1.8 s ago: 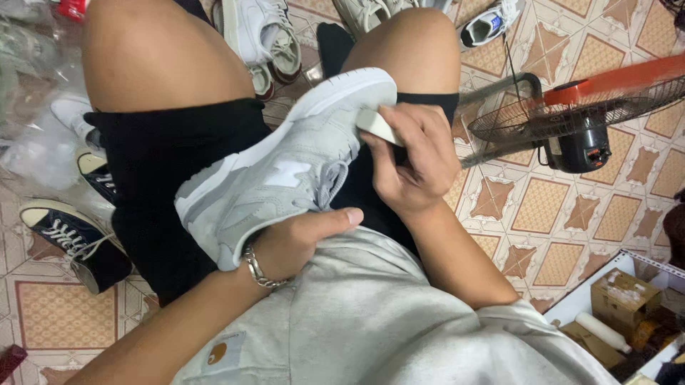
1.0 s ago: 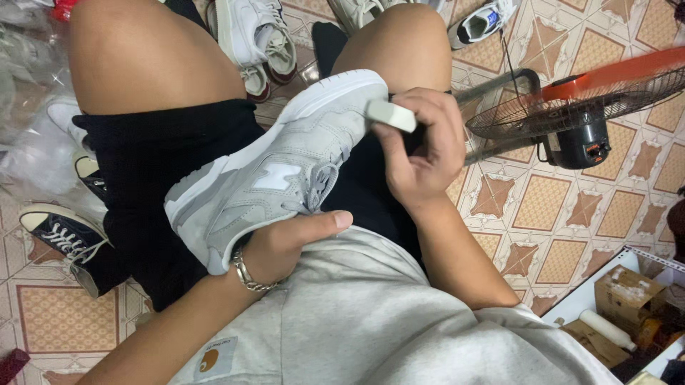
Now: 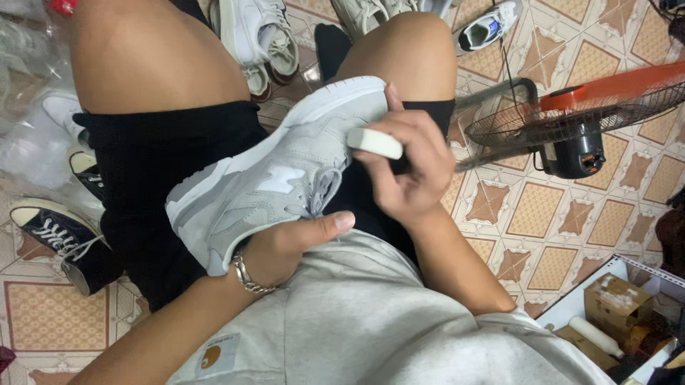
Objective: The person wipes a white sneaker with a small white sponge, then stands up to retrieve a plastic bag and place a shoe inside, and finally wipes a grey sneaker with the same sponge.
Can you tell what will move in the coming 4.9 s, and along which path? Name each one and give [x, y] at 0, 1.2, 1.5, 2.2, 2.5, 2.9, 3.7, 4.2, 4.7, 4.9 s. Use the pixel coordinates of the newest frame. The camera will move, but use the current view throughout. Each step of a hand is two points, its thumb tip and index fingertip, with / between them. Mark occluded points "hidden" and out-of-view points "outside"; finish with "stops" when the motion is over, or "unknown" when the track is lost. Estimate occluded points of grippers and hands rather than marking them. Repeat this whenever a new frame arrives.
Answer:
light grey New Balance sneaker: [274, 173] [279, 186] [278, 188] [282, 186] [283, 185] [278, 182] [273, 178] [291, 157] [282, 155] [280, 159]
small white sponge: [376, 142] [368, 142] [349, 157] [395, 115] [379, 133] [396, 131] [354, 139] [423, 140] [412, 102] [417, 86]
left hand: [329, 227]/[353, 217] [355, 230]/[372, 240] [351, 232]/[367, 237] [337, 240]/[353, 233] [337, 238]/[353, 231] [334, 237]/[349, 231] [328, 236]/[348, 223] [326, 188]/[343, 173] [324, 201]/[343, 187] [312, 212]/[346, 190]
right hand: [358, 138]/[376, 120] [342, 140]/[363, 129] [319, 158]/[338, 148] [364, 122]/[381, 120] [354, 131]/[368, 127] [371, 127]/[388, 117] [339, 139]/[352, 127] [404, 137]/[422, 124] [388, 98]/[411, 92] [404, 84]/[415, 75]

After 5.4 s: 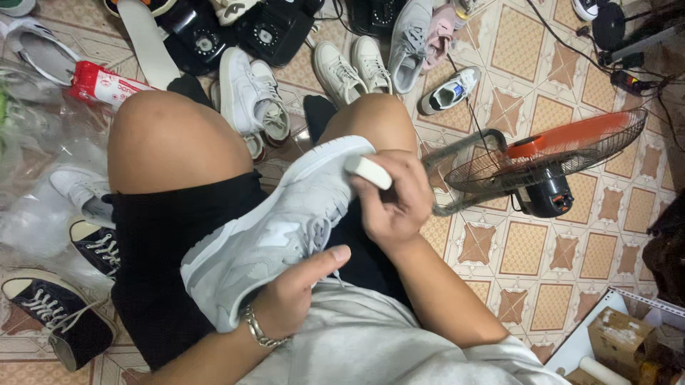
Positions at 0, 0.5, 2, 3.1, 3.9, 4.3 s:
light grey New Balance sneaker: [274, 228] [276, 230] [271, 235] [274, 239] [271, 195] [269, 203]
small white sponge: [369, 171] [386, 164] [372, 167] [361, 174] [384, 138] [383, 154]
left hand: [325, 272]/[343, 255] [328, 281]/[350, 262] [328, 286]/[346, 271] [328, 289]/[350, 274] [294, 200]/[302, 190] [302, 208]/[307, 198]
right hand: [359, 168]/[367, 158] [373, 165]/[382, 157] [370, 165]/[374, 147] [355, 172]/[358, 168] [376, 139]/[389, 132] [370, 156]/[380, 151]

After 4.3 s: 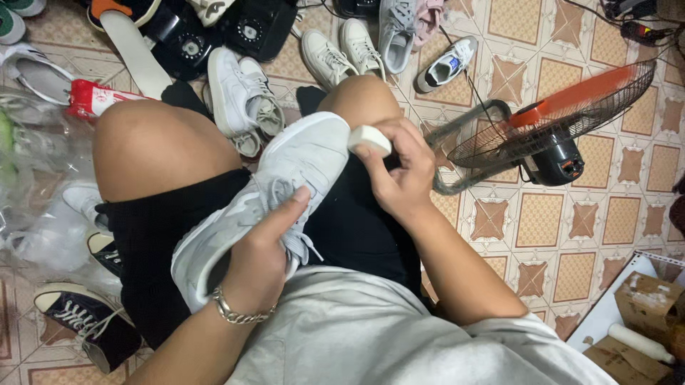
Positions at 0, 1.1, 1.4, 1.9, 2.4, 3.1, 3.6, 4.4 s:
light grey New Balance sneaker: [262, 200] [274, 197] [281, 198] [275, 195] [271, 201] [275, 197] [284, 198] [276, 181]
small white sponge: [369, 140] [369, 154] [385, 135] [375, 186] [348, 164] [331, 153] [331, 140] [346, 143]
left hand: [294, 202]/[301, 191] [283, 168]/[300, 161] [288, 167]/[304, 159] [287, 157]/[307, 150] [284, 157]/[306, 147] [260, 149]/[299, 136] [276, 148]/[310, 136] [246, 126]/[287, 117]
right hand: [356, 143]/[366, 137] [354, 158]/[364, 149] [371, 140]/[383, 127] [362, 189]/[370, 180] [333, 167]/[339, 154] [323, 158]/[324, 142] [319, 148]/[322, 129] [333, 152]/[343, 135]

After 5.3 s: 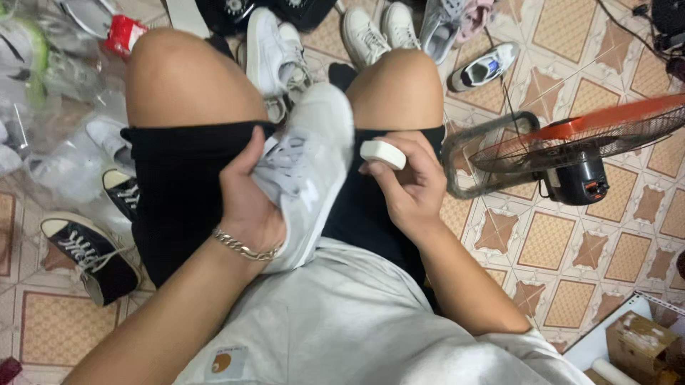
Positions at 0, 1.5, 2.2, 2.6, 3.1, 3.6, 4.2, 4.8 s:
small white sponge: [383, 154] [346, 189] [349, 194] [335, 155] [339, 159] [357, 187] [369, 182] [343, 184]
left hand: [259, 133]/[299, 133] [269, 128]/[317, 129] [264, 125]/[313, 118] [272, 128]/[317, 119] [273, 125]/[318, 116] [275, 125]/[315, 120] [273, 126]/[312, 119] [274, 128]/[315, 124]
right hand: [374, 160]/[379, 143] [338, 188]/[338, 179] [336, 194]/[342, 183] [323, 163]/[332, 151] [332, 164]/[338, 157] [335, 192]/[343, 182] [352, 192]/[361, 180] [338, 187]/[340, 174]

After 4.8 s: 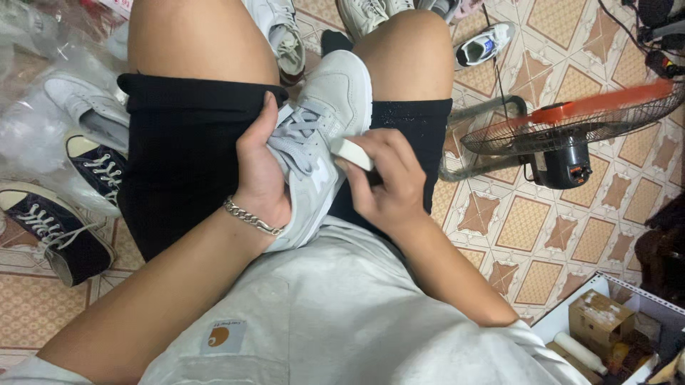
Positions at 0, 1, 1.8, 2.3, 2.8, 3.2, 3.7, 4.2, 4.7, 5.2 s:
light grey New Balance sneaker: [318, 148] [319, 139] [314, 148] [328, 148] [342, 130] [327, 123] [307, 143] [287, 174] [302, 157] [340, 210]
small white sponge: [352, 154] [368, 76] [364, 141] [369, 143] [377, 208] [517, 124] [406, 128] [454, 91] [414, 217] [466, 173]
left hand: [279, 87]/[322, 89] [281, 87]/[324, 83] [275, 95]/[314, 88] [291, 90]/[332, 79] [308, 81]/[337, 60] [405, 184]/[414, 131] [410, 185]/[384, 138] [371, 228]/[345, 189] [342, 181]/[305, 176] [367, 177]/[328, 201]
right hand: [346, 157]/[350, 142] [356, 83]/[369, 74] [349, 147]/[361, 138] [372, 153]/[369, 120] [387, 216]/[378, 155] [501, 136]/[508, 124] [380, 134]/[405, 112] [449, 97]/[447, 76] [418, 224]/[414, 210] [460, 182]/[461, 166]

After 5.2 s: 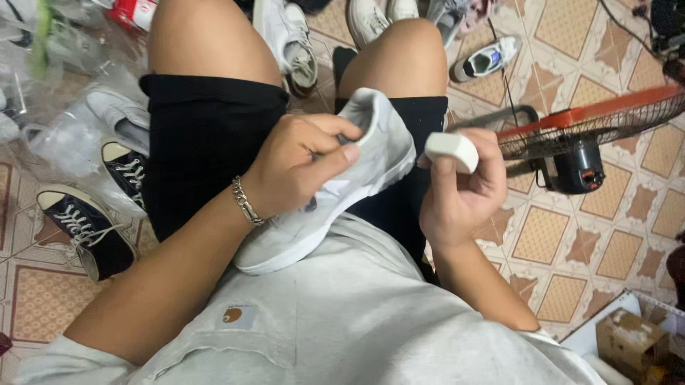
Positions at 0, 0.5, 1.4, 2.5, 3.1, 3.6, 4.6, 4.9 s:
light grey New Balance sneaker: [334, 187] [333, 179] [322, 183] [321, 179] [319, 175] [367, 140] [474, 80] [479, 76]
small white sponge: [451, 151] [430, 123] [385, 136] [371, 143] [366, 143] [487, 141] hidden hidden
left hand: [358, 155]/[324, 181] [371, 160]/[357, 131] [355, 171]/[364, 124] [344, 141]/[345, 115] [338, 140]/[338, 114] [423, 210]/[448, 201] [258, 111]/[255, 118] [266, 121]/[256, 124]
right hand: [443, 157]/[447, 147] [426, 128]/[431, 115] [369, 144]/[375, 131] [363, 147]/[363, 133] [357, 143]/[369, 126] [486, 149]/[463, 101] [459, 106]/[460, 112] [468, 99]/[473, 105]

